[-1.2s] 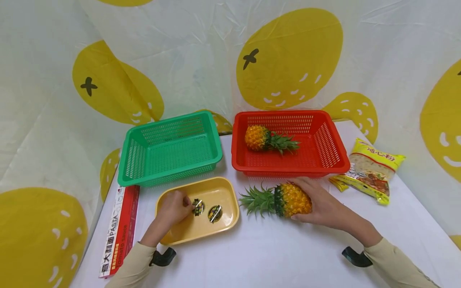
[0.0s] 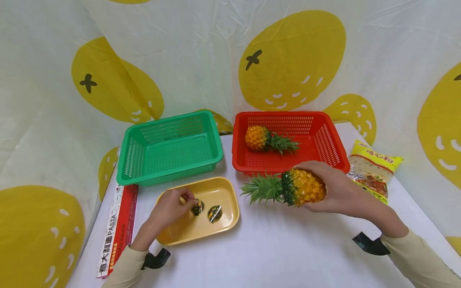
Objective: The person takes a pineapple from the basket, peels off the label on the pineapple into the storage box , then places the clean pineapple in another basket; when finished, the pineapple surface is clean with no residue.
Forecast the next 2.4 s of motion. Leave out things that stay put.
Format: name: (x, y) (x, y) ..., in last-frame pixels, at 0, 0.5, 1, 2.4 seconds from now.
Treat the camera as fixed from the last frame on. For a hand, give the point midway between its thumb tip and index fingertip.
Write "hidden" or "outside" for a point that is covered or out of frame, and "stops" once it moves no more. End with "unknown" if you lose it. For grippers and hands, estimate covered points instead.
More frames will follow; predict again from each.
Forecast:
larger pineapple with green crown: (294, 187) (294, 155) (287, 148) (279, 156)
left hand: (198, 204) (172, 175) (130, 159) (134, 164)
right hand: (304, 189) (305, 157) (300, 149) (291, 156)

